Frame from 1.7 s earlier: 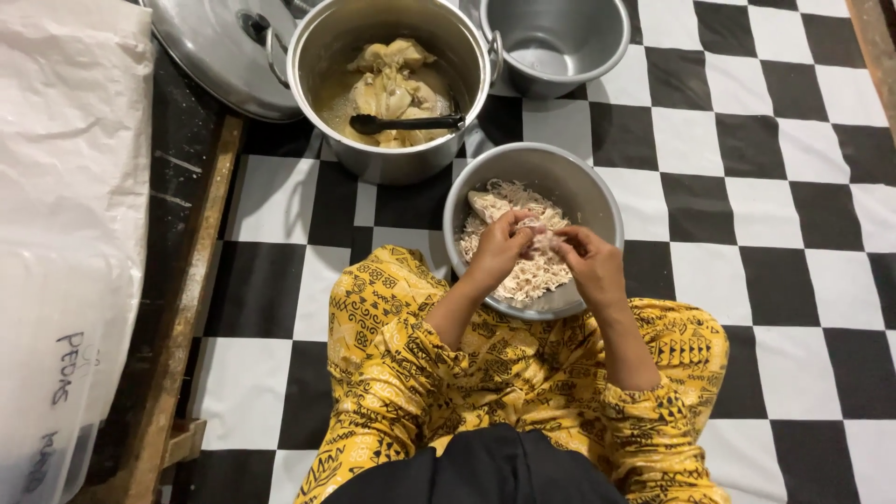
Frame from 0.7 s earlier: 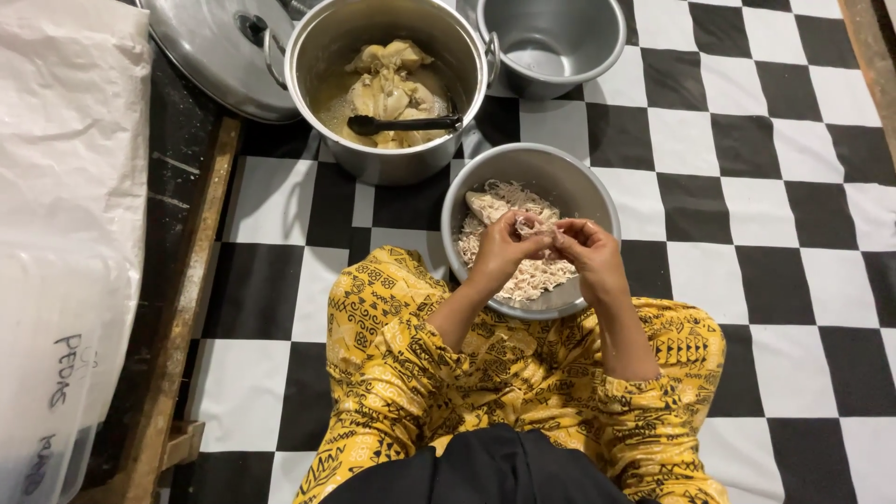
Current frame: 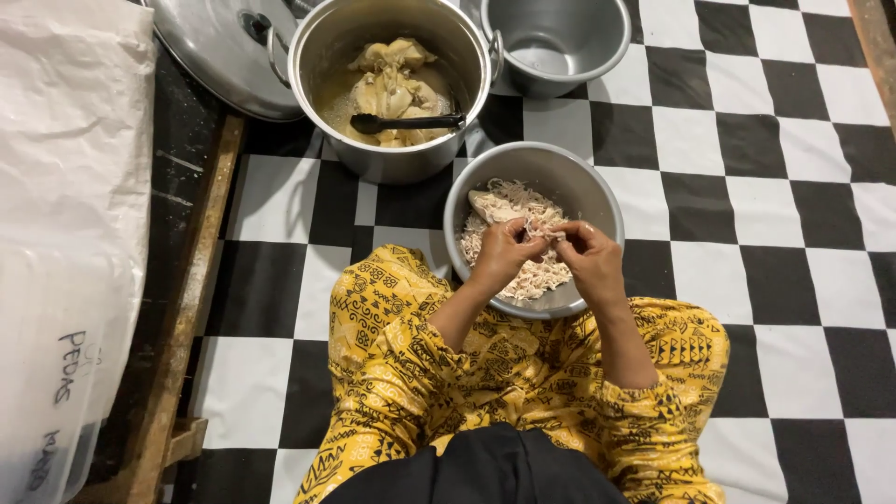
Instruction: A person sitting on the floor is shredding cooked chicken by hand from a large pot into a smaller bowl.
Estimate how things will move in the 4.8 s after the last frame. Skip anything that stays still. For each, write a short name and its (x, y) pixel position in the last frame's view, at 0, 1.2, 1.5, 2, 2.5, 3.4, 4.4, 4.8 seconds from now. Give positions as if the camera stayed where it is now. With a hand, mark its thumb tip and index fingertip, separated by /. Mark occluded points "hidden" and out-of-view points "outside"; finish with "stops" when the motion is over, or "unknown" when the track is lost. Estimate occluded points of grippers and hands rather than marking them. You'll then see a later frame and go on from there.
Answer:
small piece of cooked chicken: (543, 235) (545, 238) (545, 236) (540, 243) (521, 236) (529, 231) (537, 234) (539, 228)
left hand: (544, 245)/(541, 234) (534, 239)/(538, 224) (535, 241)/(544, 236) (538, 229)/(537, 229) (520, 236)/(524, 222) (534, 243)/(520, 199) (529, 251)/(538, 214) (539, 238)/(537, 220)
right hand: (558, 244)/(554, 232) (551, 243)/(559, 235) (547, 245)/(551, 232) (549, 265)/(553, 244) (533, 166)/(554, 103) (539, 249)/(540, 235) (557, 243)/(548, 240) (542, 236)/(541, 223)

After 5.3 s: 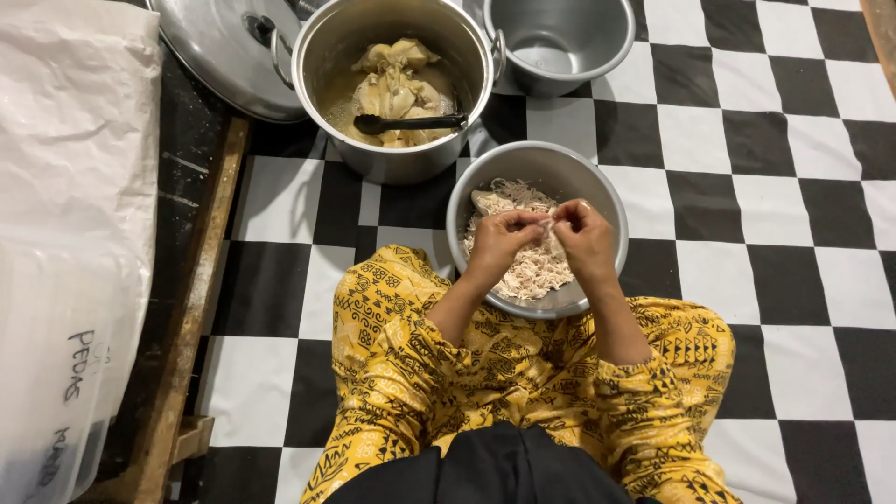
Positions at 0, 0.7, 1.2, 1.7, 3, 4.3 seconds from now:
small piece of cooked chicken: (546, 223) (539, 222) (543, 222) (530, 211) (539, 222) (539, 237)
left hand: (543, 233)/(543, 216) (538, 227)/(533, 217) (544, 229)/(534, 217) (530, 219)/(525, 203) (543, 231)/(536, 222) (522, 230)/(521, 220)
right hand: (560, 227)/(556, 220) (541, 235)/(545, 225) (549, 233)/(550, 216) (559, 221)/(551, 213) (549, 237)/(545, 226) (543, 248)/(548, 234)

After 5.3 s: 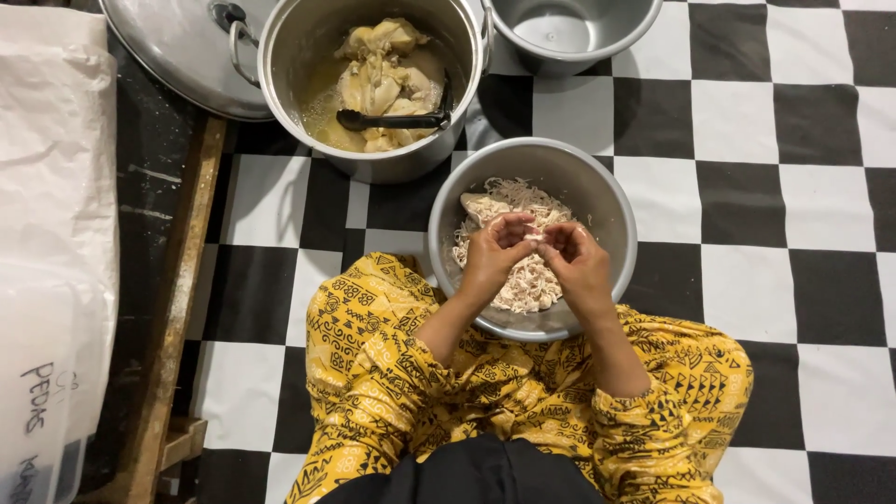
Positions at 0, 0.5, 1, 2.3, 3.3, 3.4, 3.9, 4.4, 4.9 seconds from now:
left hand: (540, 246)/(532, 217) (542, 250)/(540, 225) (537, 248)/(532, 223) (541, 246)/(545, 210) (533, 251)/(531, 238) (529, 245)/(525, 232) (528, 241)/(520, 229) (538, 251)/(530, 233) (535, 257)/(536, 241)
right hand: (538, 249)/(548, 234) (545, 253)/(549, 240) (543, 252)/(545, 238) (556, 241)/(558, 232) (541, 252)/(542, 238) (558, 242)/(558, 230) (551, 240)/(554, 228) (536, 262)/(542, 239) (547, 247)/(544, 240)

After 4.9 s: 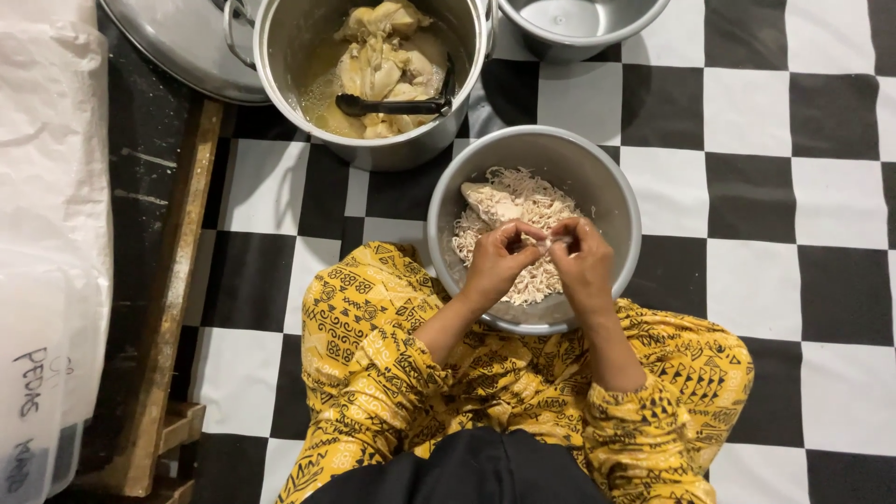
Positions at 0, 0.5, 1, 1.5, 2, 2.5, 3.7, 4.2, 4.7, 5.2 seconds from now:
small piece of cooked chicken: (543, 242) (544, 239) (542, 245) (544, 242) (541, 243) (540, 239) (530, 238) (525, 237) (540, 239) (543, 249)
left hand: (543, 253)/(544, 237) (541, 250)/(541, 230) (539, 255)/(543, 239) (539, 249)/(531, 220) (538, 253)/(543, 233) (541, 240)/(533, 228) (532, 245)/(539, 223) (533, 247)/(536, 227) (541, 246)/(545, 227) (541, 254)/(541, 239)
right hand: (556, 243)/(553, 235) (553, 244)/(550, 238) (546, 252)/(545, 242) (556, 245)/(555, 239) (549, 246)/(546, 237) (550, 248)/(549, 235) (536, 249)/(536, 242) (559, 243)/(557, 238) (547, 247)/(549, 241) (546, 254)/(546, 241)

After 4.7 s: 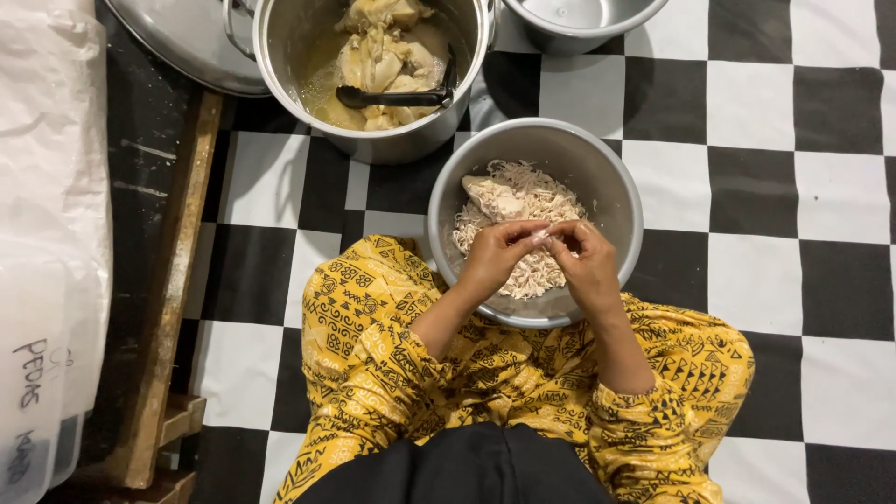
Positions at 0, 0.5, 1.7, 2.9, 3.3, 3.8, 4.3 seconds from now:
pale strip of cooked chicken: hidden hidden hidden (565, 210) (556, 236) (541, 234) (543, 237)
left hand: (541, 242)/(545, 223) (541, 251)/(541, 236) (539, 243)/(541, 224) (562, 237)/(564, 210) (536, 238)/(542, 219) (536, 236)/(537, 226) (542, 244)/(543, 222)
right hand: (547, 243)/(549, 237) (546, 250)/(546, 237) (541, 253)/(546, 242) (583, 233)/(589, 226) (564, 238)/(568, 215) (550, 245)/(551, 228) (546, 249)/(550, 231)

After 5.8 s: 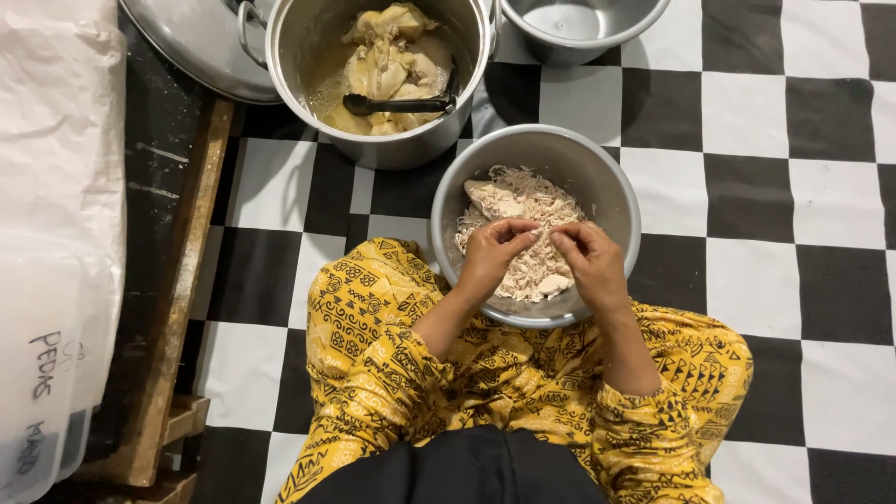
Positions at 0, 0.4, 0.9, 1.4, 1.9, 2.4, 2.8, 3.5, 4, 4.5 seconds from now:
small white chicken chunk: (554, 284) (554, 284) (554, 284) (554, 284) (554, 284) (554, 284) (553, 276) (517, 234) (511, 226) (515, 227)
left hand: (536, 239)/(537, 224) (542, 243)/(539, 224) (542, 249)/(543, 223) (537, 247)/(539, 223) (543, 248)/(544, 212) (550, 262)/(560, 246) (548, 277)/(548, 273) (517, 236)/(520, 222) (521, 226)/(516, 210) (527, 228)/(520, 210)
right hand: (555, 242)/(553, 238) (563, 240)/(555, 235) (563, 241)/(558, 234) (568, 244)/(556, 239) (547, 252)/(544, 240) (590, 224)/(592, 216) (584, 239)/(575, 233) (558, 216)/(555, 208) (566, 241)/(565, 239) (554, 267)/(551, 274)

